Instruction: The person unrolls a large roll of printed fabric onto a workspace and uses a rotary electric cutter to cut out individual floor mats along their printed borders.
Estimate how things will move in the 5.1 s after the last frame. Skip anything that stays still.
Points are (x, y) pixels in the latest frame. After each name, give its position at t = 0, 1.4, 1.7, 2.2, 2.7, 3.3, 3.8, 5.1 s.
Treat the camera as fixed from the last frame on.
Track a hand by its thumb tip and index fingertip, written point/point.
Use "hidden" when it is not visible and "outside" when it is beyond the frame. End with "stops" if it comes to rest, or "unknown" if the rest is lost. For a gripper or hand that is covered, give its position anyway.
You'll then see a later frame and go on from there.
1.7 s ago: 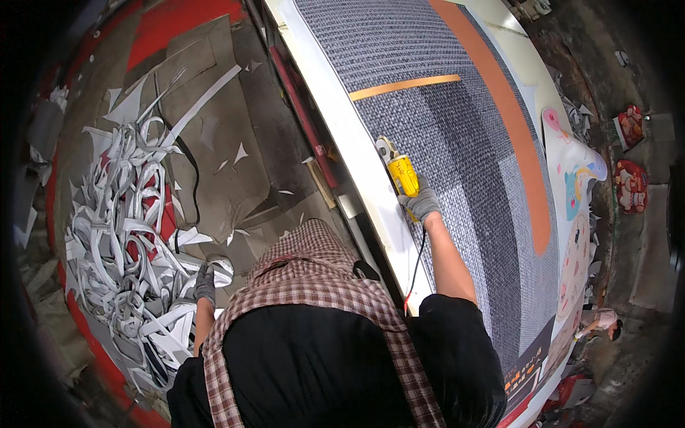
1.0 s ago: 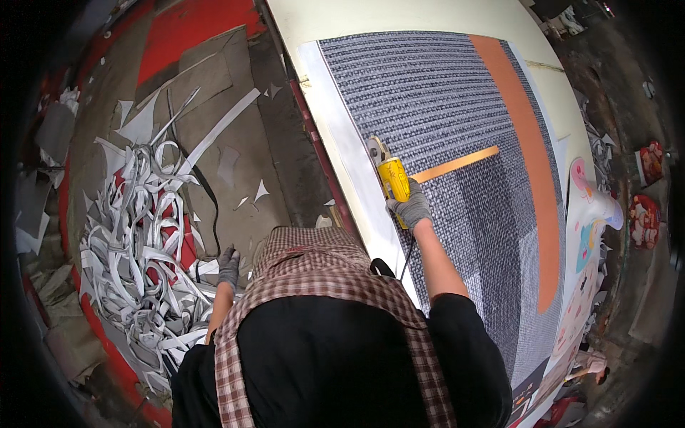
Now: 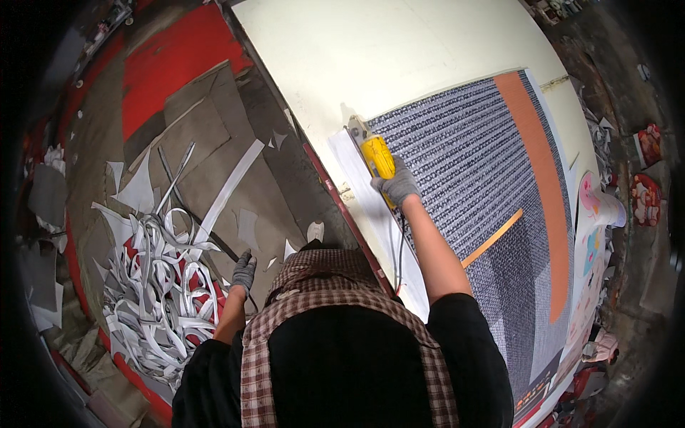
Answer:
yellow electric rotary cutter: (377, 156) (473, 371) (479, 375) (452, 387) (453, 383) (368, 387) (392, 415) outside
long white fabric edge strip: (398, 246) (436, 226) (416, 207) (376, 180) (307, 171) (133, 355) hidden hidden
left hand: (254, 258)/(249, 249) (424, 147)/(428, 153) (396, 73)/(380, 48) (436, 288)/(455, 273) (304, 237)/(295, 223) (145, 407)/(141, 404) (221, 357)/(216, 348) (448, 389)/(454, 382)
right hand: (374, 181)/(387, 160) (464, 379)/(465, 369) (469, 382)/(470, 370) (443, 395)/(444, 384) (444, 393)/(446, 381) (363, 401)/(367, 378) (381, 426)/(386, 411) outside

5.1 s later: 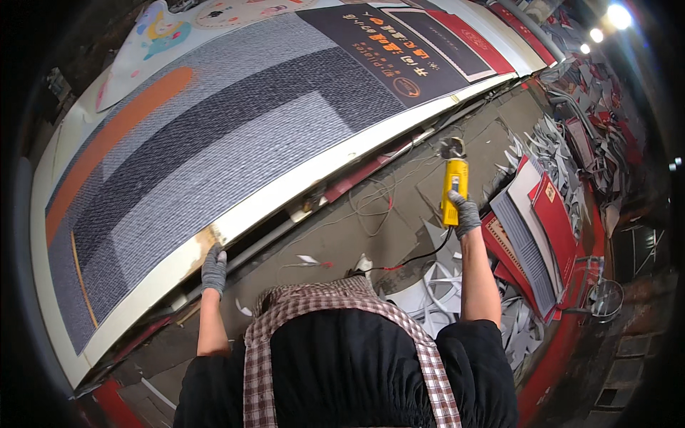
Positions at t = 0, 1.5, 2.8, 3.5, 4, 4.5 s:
yellow electric rotary cutter: (456, 182) (413, 115) (357, 66) (331, 42) (314, 30) (304, 21)
left hand: (224, 254)/(218, 244) (321, 171)/(303, 166) (325, 118)/(310, 113) (322, 99)/(306, 94) (325, 99)/(309, 97) (327, 99)/(311, 99)
right hand: (450, 193)/(451, 188) (418, 128)/(418, 121) (364, 66)/(360, 70) (332, 51)/(336, 46) (313, 38)/(320, 34) (302, 29)/(309, 25)

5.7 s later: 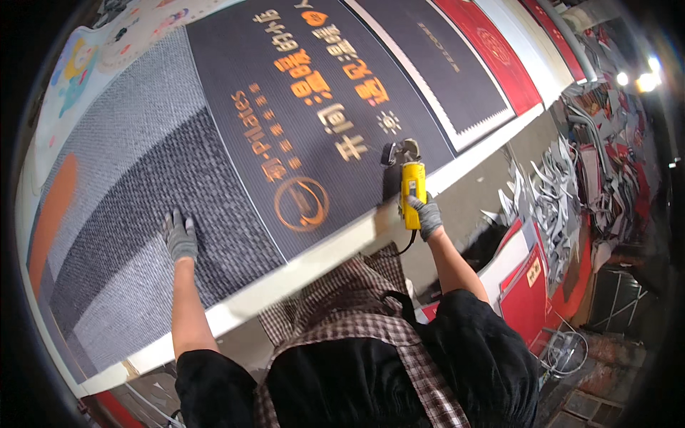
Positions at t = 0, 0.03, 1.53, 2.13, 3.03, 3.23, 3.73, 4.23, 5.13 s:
yellow electric rotary cutter: (413, 184) (424, 189) (471, 177) (455, 145) (411, 87) (404, 75) (382, 45) (359, 19) outside
right hand: (408, 197)/(413, 186) (418, 202)/(424, 192) (471, 194)/(474, 179) (454, 163)/(457, 149) (413, 103)/(418, 92) (404, 89)/(409, 79) (380, 58)/(386, 50) (356, 31)/(365, 25) outside

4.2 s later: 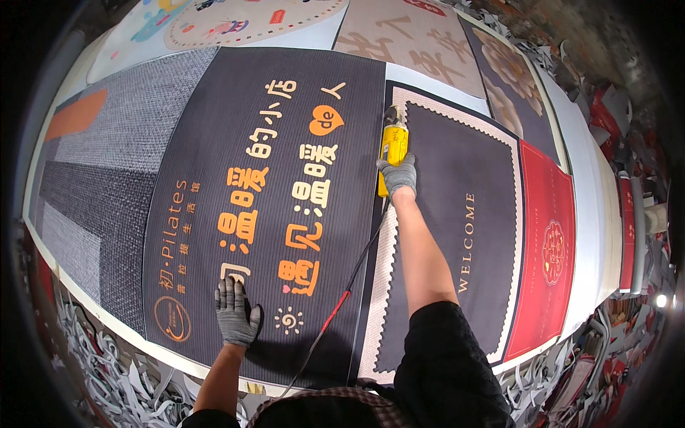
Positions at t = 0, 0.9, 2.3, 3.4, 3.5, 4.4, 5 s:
yellow electric rotary cutter: (394, 146) (397, 77) (485, 379) (500, 376) (500, 376) (508, 332) (518, 297)
left hand: (256, 308)/(234, 282) (255, 313)/(234, 289) (304, 388)/(295, 372) (398, 377)/(390, 363) (398, 378)/(390, 363) (402, 384)/(395, 370) (431, 358)/(424, 353)
right hand: (377, 162)/(399, 157) (383, 87)/(400, 89) (476, 387)/(481, 380) (494, 388)/(504, 375) (493, 388)/(503, 375) (499, 346)/(508, 337) (509, 311)/(516, 302)

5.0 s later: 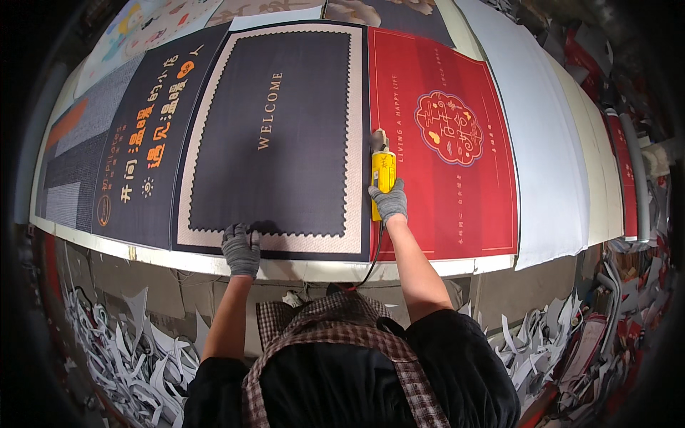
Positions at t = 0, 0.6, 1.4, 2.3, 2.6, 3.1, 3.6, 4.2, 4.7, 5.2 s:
yellow electric rotary cutter: (383, 171) (382, 126) (381, 73) (380, 38) (398, 49) (421, 146) (431, 262) (456, 354) (454, 321) (348, 309)
left hand: (253, 232)/(244, 224) (282, 187)/(273, 168) (284, 191)/(274, 174) (286, 197)/(274, 181) (287, 195)/(276, 178) (290, 192)/(279, 171) (292, 269)/(292, 244) (325, 297)/(325, 278) (347, 329)/(343, 321) (277, 395)/(274, 391)
right hand: (371, 188)/(389, 181) (370, 138)/(386, 133) (370, 85)/(385, 83) (370, 45)/(380, 46) (395, 52)/(397, 53) (423, 150)/(418, 148) (429, 272)/(427, 261) (455, 354)/(453, 348) (452, 330)/(451, 324) (354, 324)/(352, 308)

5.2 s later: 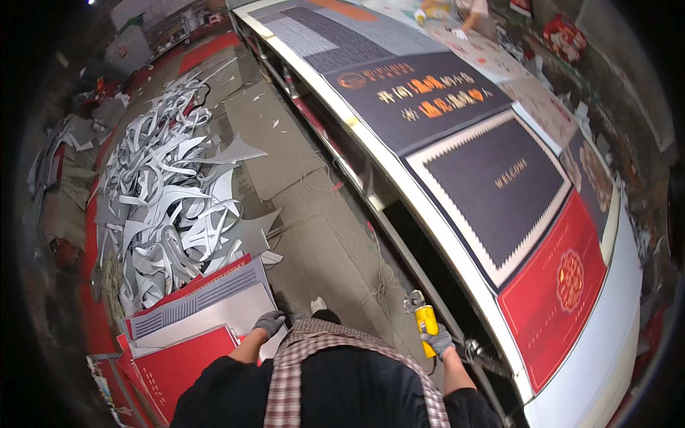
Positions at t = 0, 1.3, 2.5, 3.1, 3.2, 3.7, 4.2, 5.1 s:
yellow electric rotary cutter: (426, 322) (322, 146) hidden hidden hidden hidden hidden hidden
left hand: (282, 316)/(279, 312) (217, 132)/(217, 133) (297, 60)/(304, 54) (300, 64)/(307, 58) (300, 65)/(308, 59) (282, 59)/(284, 56) (270, 37)/(267, 36) (269, 37)/(263, 34)
right hand: (419, 335)/(426, 325) (315, 145)/(322, 150) (323, 137)/(326, 142) (296, 120)/(299, 123) (288, 112)/(291, 115) (310, 73)/(318, 72) (306, 54)/(320, 54) (313, 53)/(321, 54)

